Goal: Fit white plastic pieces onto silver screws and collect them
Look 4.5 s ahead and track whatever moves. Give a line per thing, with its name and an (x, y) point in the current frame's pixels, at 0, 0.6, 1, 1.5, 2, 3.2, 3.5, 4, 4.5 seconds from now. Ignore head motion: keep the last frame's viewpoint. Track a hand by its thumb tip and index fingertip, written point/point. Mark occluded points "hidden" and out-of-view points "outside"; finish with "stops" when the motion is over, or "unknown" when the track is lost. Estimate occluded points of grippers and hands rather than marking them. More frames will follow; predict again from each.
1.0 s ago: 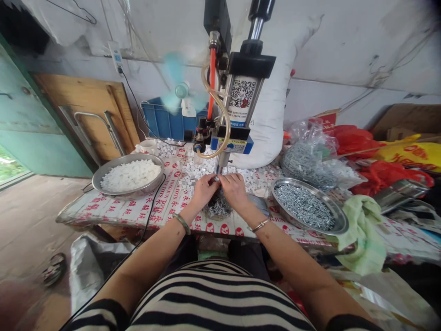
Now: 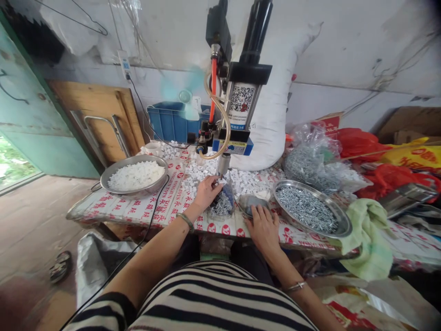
cluster of joined white plastic pieces: (221, 182) (222, 194) (219, 184) stops
silver screw: hidden hidden hidden hidden hidden (222, 200) (222, 201) (217, 193) hidden
left hand: (221, 185)/(221, 180) (222, 189)/(221, 193) (218, 188)/(217, 186) (210, 195)/(212, 199) (208, 194)/(209, 195) (218, 195)/(219, 201) (197, 182)/(197, 181) (213, 196)/(216, 194) (218, 201)/(217, 200)
right hand: (249, 218)/(252, 207) (225, 195)/(221, 193) (222, 189)/(222, 176) (283, 198)/(287, 199) (295, 199)/(298, 202) (225, 202)/(222, 200) (225, 203)/(222, 201) (219, 195)/(216, 194) (221, 203)/(214, 194)

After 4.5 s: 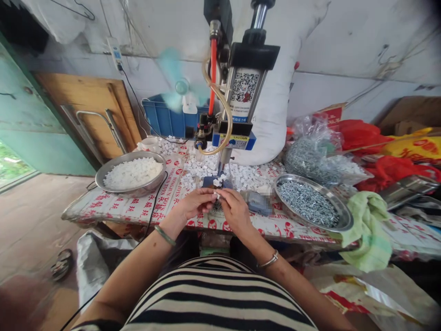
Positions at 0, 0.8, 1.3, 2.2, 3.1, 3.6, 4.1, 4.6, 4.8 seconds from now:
left hand: (219, 198)/(217, 197) (219, 182)/(220, 176) (220, 180)/(221, 176) (224, 183)/(223, 182) (210, 191)/(211, 195) (210, 187)/(212, 190) (220, 192)/(222, 192) (209, 186)/(205, 188) (207, 186)/(204, 188)
right hand: (222, 200)/(215, 191) (223, 177)/(219, 174) (232, 183)/(227, 175) (241, 205)/(243, 192) (295, 198)/(296, 202) (303, 201)/(297, 199) (233, 189)/(233, 195) (234, 193)/(232, 192) (289, 194)/(289, 196)

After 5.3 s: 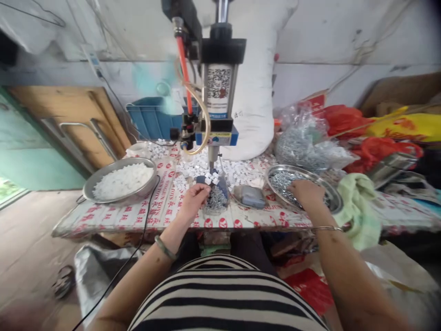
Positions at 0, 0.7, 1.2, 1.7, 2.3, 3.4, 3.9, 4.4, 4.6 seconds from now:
white plastic piece: hidden hidden hidden (206, 191) (210, 200) hidden hidden hidden hidden
left hand: (210, 189)/(208, 191) (213, 193)/(213, 198) (198, 189)/(200, 189) (207, 196)/(207, 190) (210, 202)/(212, 201) (210, 180)/(211, 175) stops
right hand: (291, 186)/(294, 188) (219, 187)/(218, 188) (216, 194)/(214, 193) (211, 191)/(209, 190) (215, 203)/(207, 195) (214, 174)/(210, 172) (214, 178)/(208, 173) (243, 204)/(243, 196) (242, 206)/(243, 198)

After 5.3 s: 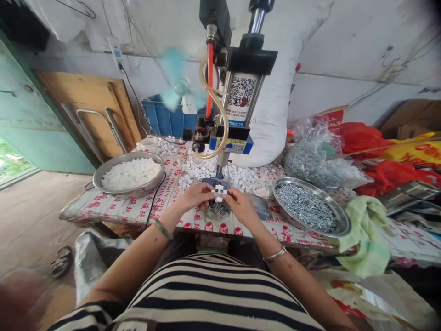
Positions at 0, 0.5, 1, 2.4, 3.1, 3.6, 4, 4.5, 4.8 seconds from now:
cluster of joined white plastic pieces: (220, 193) (218, 181) stops
white plastic piece: hidden hidden hidden hidden hidden (212, 196) (213, 194) (229, 183) (231, 188)
left hand: (219, 194)/(215, 194) (217, 185)/(214, 184) (207, 192)/(209, 196) (224, 200)/(221, 203) (191, 180)/(191, 180) (208, 200)/(211, 184) (213, 199)/(209, 184) (216, 191)/(217, 182) (220, 190)/(218, 182)
right hand: (223, 196)/(222, 196) (223, 179)/(220, 184) (295, 202)/(297, 208) (223, 195)/(223, 194) (223, 202)/(221, 200) (219, 195)/(217, 194) (218, 201)/(211, 194) (233, 186)/(228, 180) (235, 192)/(230, 186)

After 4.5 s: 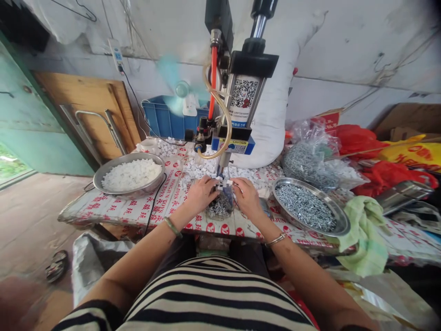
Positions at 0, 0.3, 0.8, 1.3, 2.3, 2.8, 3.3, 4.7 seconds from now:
cluster of joined white plastic pieces: (220, 184) (220, 183) (217, 179) (218, 179) (222, 188) (158, 264) hidden hidden
left hand: (218, 191)/(219, 182) (222, 190)/(219, 182) (219, 185)/(217, 176) (219, 182)/(221, 179) (221, 188)/(221, 183) (164, 257)/(167, 256) (169, 246)/(164, 255) (221, 183)/(221, 183)
right hand: (235, 186)/(230, 181) (237, 192)/(232, 187) (223, 179)/(219, 177) (222, 183)/(217, 177) (248, 215)/(251, 205) (247, 215)/(250, 206) (246, 215)/(249, 207) (250, 216)/(249, 207)

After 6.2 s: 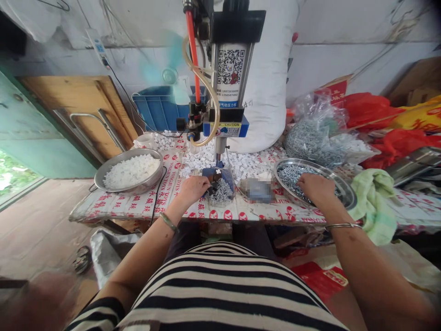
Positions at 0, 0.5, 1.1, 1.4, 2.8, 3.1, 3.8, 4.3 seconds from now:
silver screw: hidden (245, 169) (223, 179) (222, 182) hidden hidden hidden hidden
white plastic piece: hidden hidden hidden hidden (216, 193) (223, 166) hidden hidden
left hand: (207, 184)/(208, 187) (216, 180)/(217, 183) (222, 183)/(221, 188) (218, 181)/(222, 191) (216, 196)/(217, 186) (216, 173)/(216, 166) (217, 173)/(217, 160) (218, 170)/(220, 165)
right hand: (301, 179)/(302, 184) (247, 173)/(244, 168) (225, 180)/(223, 178) (224, 186)/(221, 184) (221, 196)/(213, 189) (227, 169)/(222, 165) (221, 166)/(217, 165) (227, 171)/(222, 164)

